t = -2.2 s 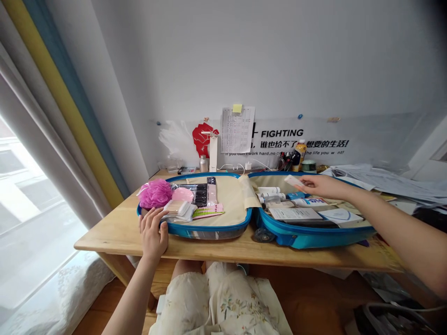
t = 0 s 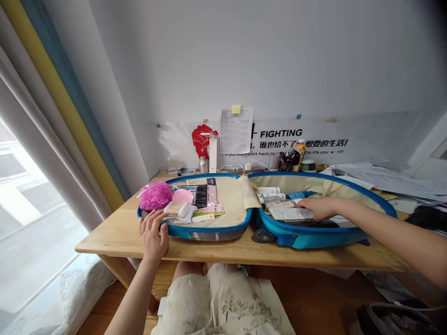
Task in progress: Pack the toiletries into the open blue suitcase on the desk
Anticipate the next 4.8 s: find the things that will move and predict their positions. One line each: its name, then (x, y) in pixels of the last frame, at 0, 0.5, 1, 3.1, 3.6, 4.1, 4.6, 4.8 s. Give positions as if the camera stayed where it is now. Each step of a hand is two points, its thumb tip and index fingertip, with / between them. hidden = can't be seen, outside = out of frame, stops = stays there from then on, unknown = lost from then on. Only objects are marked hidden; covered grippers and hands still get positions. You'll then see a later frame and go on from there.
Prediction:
long white box: hidden hidden (271, 170) (185, 180) stops
black cylindrical bottle: (311, 222) (311, 222) (311, 222) hidden (178, 208) (176, 216) (184, 218) (184, 218)
left hand: (164, 223)/(168, 214) (164, 223)/(168, 214) (164, 222)/(169, 214) (165, 222)/(155, 207) (166, 222)/(144, 208) (171, 224)/(167, 206) (171, 221)/(177, 208) (170, 222)/(176, 208)

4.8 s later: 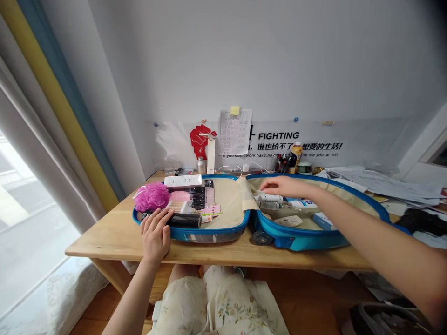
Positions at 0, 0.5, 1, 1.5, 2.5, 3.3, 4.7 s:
beige tube with white cap: (288, 221) (288, 221) (289, 224) (295, 202) (181, 196) stops
slim pink cosmetic tube: hidden hidden hidden hidden hidden (276, 192) (183, 191)
right hand: (262, 193)/(258, 194) (303, 226)/(289, 221) (302, 227)/(295, 226) (302, 208)/(298, 207) (191, 204)/(186, 193) (271, 202)/(272, 197) (183, 193)/(186, 188)

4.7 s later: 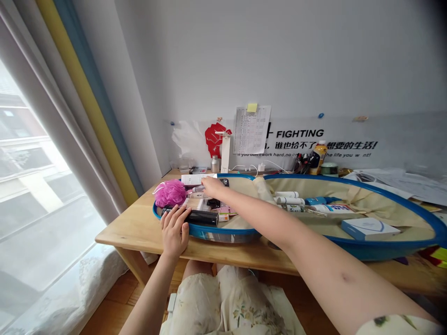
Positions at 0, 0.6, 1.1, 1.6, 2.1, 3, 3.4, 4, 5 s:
small white bottle: hidden hidden (287, 198) (278, 176) (221, 207) (222, 211) stops
short white tube: (286, 195) (286, 195) (286, 195) (286, 195) (286, 195) (283, 194) (283, 194) (251, 176) (224, 205)
right hand: (199, 191)/(201, 187) (235, 170)/(233, 170) (290, 205)/(285, 199) (280, 185)/(277, 181) (225, 214)/(228, 212) (283, 197)/(283, 193) (282, 197)/(283, 194) (258, 175)/(254, 174) unknown

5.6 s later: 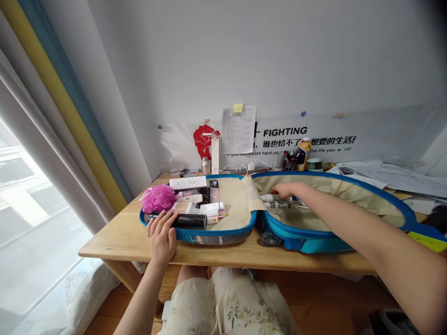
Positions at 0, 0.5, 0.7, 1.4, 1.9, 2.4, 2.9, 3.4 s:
white spray bottle with green print: (272, 197) (274, 198) (272, 197) (226, 186) (215, 198) (220, 199) stops
clear bottle with white cap: (279, 205) (279, 205) (279, 205) (279, 205) (280, 204) (280, 204) (274, 196) (239, 167)
right hand: (271, 200)/(271, 197) (269, 197)/(272, 195) (272, 201)/(273, 196) (237, 192)/(232, 183) (223, 200)/(221, 196) (281, 204)/(274, 200) (280, 204)/(275, 197) (239, 163)/(239, 161)

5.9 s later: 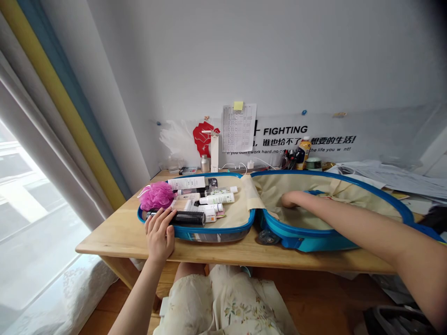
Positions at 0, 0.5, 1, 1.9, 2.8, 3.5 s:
small metal eyelash curler: hidden hidden (277, 192) (213, 182) stops
blue and white box: (338, 219) (338, 219) (338, 219) (338, 219) (347, 221) (255, 201)

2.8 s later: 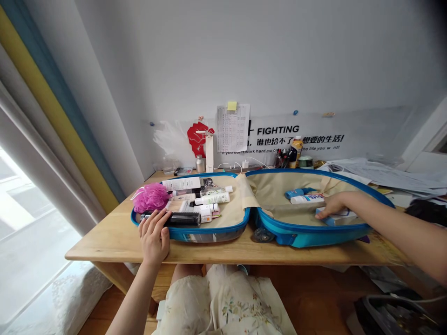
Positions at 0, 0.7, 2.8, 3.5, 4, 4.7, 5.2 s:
blue and white box: (337, 216) (247, 199) (225, 210) stops
small blue bottle: (298, 194) (298, 194) (283, 179) (198, 204) (203, 203) stops
white toothpaste tube: (307, 199) (307, 199) (307, 199) (307, 199) (307, 199) (296, 196) (259, 168)
right hand: (316, 211)/(316, 200) (249, 205)/(228, 177) (278, 178)/(280, 175) (202, 210)/(202, 203) (266, 176)/(267, 177) (289, 195)/(292, 195) (260, 177)/(252, 163)

